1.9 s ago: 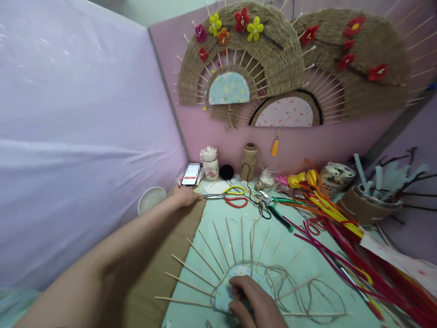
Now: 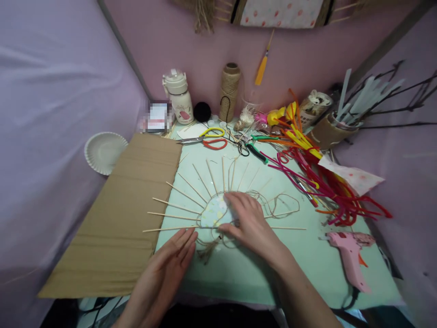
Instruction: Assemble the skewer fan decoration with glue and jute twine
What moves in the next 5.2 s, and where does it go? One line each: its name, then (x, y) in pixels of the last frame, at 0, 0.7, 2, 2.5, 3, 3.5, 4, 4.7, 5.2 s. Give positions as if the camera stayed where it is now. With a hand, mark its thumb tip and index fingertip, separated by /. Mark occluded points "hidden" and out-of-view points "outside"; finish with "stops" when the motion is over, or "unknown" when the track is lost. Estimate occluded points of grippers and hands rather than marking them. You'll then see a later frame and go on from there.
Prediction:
skewer fan with blue floral base: (220, 211) (207, 211) hidden (17, 196) (142, 173) (159, 158) (184, 155) (219, 152) (230, 148)
loose jute twine strand: (277, 206) (277, 206) (186, 225) (192, 218) (188, 207) (196, 204) (256, 184) (253, 175) (280, 167)
left hand: (181, 239)/(185, 226) (192, 222)/(176, 210) unknown
right hand: (222, 221)/(224, 196) (232, 219)/(232, 198) (213, 171)/(214, 140) (264, 128)/(263, 126) (168, 175)/(177, 177) (195, 158)/(197, 164) (318, 113)/(312, 124) (248, 124)/(255, 128) (298, 104)/(293, 117)

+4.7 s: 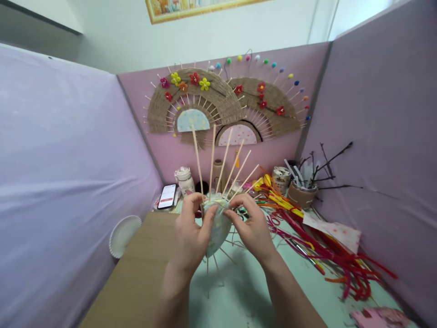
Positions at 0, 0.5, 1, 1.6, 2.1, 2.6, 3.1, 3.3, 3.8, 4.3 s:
skewer fan with blue floral base: (217, 223) (217, 217) (216, 210) (204, 205) (197, 203) (204, 202) (204, 199) (201, 196) (197, 194) (203, 196)
loose jute twine strand: (236, 242) (242, 236) (244, 235) (229, 210) (223, 207) (224, 204) (221, 198) (203, 230) (235, 249) (242, 255)
left hand: (213, 206)/(205, 198) (210, 217)/(211, 204) (208, 212)/(200, 203) (191, 207)/(182, 202) (179, 197)/(170, 192) (189, 192)/(195, 189) (205, 197)/(200, 190) (200, 197)/(197, 190) (199, 198)/(197, 194) (196, 197)/(204, 184)
right hand: (226, 208)/(230, 210) (240, 203)/(242, 207) (235, 198)/(237, 204) (228, 195)/(230, 204) (221, 197)/(224, 209) (221, 197)/(224, 207) (220, 198)/(224, 209) (201, 251)/(204, 262) outside/(205, 288) (257, 302)/(253, 305)

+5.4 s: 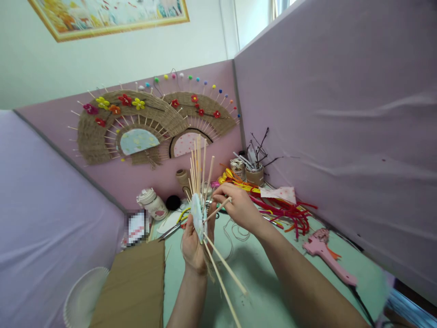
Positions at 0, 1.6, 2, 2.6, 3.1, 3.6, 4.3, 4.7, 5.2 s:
skewer fan with blue floral base: hidden hidden (160, 210) (168, 211) (181, 209) stops
loose jute twine strand: (234, 233) hidden (225, 246) (202, 269) (211, 256) (211, 257) (210, 253) stops
pink hot glue gun: (324, 252) (335, 265) (303, 240) (214, 215) (216, 211) (214, 212) (212, 211) stops
right hand: (216, 195)/(215, 200) (342, 273)/(350, 278) (314, 259)/(292, 253) (206, 230)/(206, 237) (212, 226)/(211, 229) (209, 224)/(212, 232) (207, 223)/(218, 234) (207, 222)/(215, 233) (206, 221)/(212, 232)

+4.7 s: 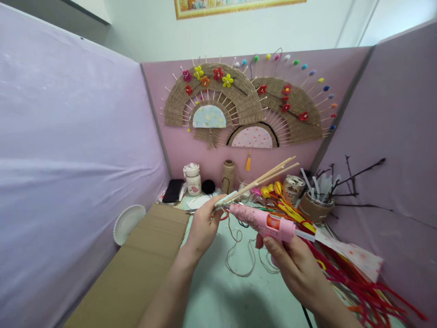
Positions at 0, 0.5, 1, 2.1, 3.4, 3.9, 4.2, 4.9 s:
loose jute twine strand: (240, 261) (242, 260) (243, 260) (247, 259) (247, 260) (247, 258) stops
pink hot glue gun: (267, 223) (272, 222) (280, 221) (294, 218) hidden (301, 212) (302, 210) (301, 204)
right hand: (265, 236)/(262, 250) (265, 234)/(260, 247) (268, 231)/(262, 246) (275, 228)/(264, 239) unknown

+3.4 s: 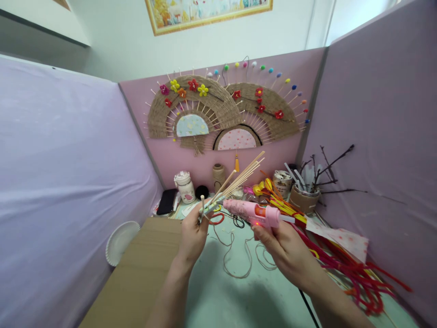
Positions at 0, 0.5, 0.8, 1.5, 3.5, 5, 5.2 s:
loose jute twine strand: (238, 261) (238, 259) (238, 259) (240, 257) (250, 261) (234, 245) (235, 244)
pink hot glue gun: hidden (257, 210) (257, 209) (259, 204) outside (345, 310) (345, 310)
left hand: (211, 211)/(212, 200) (211, 211)/(212, 200) (211, 211)/(211, 200) (210, 210)/(209, 201) (207, 207)/(203, 202) (208, 208)/(208, 200) (208, 207)/(208, 202)

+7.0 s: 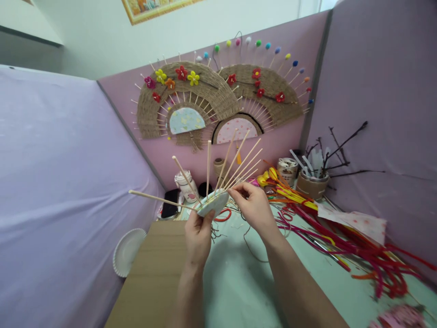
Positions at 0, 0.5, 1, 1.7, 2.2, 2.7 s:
skewer fan with blue floral base: (213, 202) (204, 206) (205, 208) (206, 210) (207, 207) (205, 211)
loose jute twine strand: (250, 244) (249, 243) (273, 250) (269, 253) stops
left hand: (213, 207)/(212, 201) (201, 204)/(198, 197) (207, 206)/(204, 198) (210, 213)/(211, 200) stops
right hand: (230, 188)/(230, 195) (233, 188)/(235, 187) (218, 200)/(214, 198) (211, 217)/(198, 217) (211, 217)/(198, 220) (212, 216)/(205, 212)

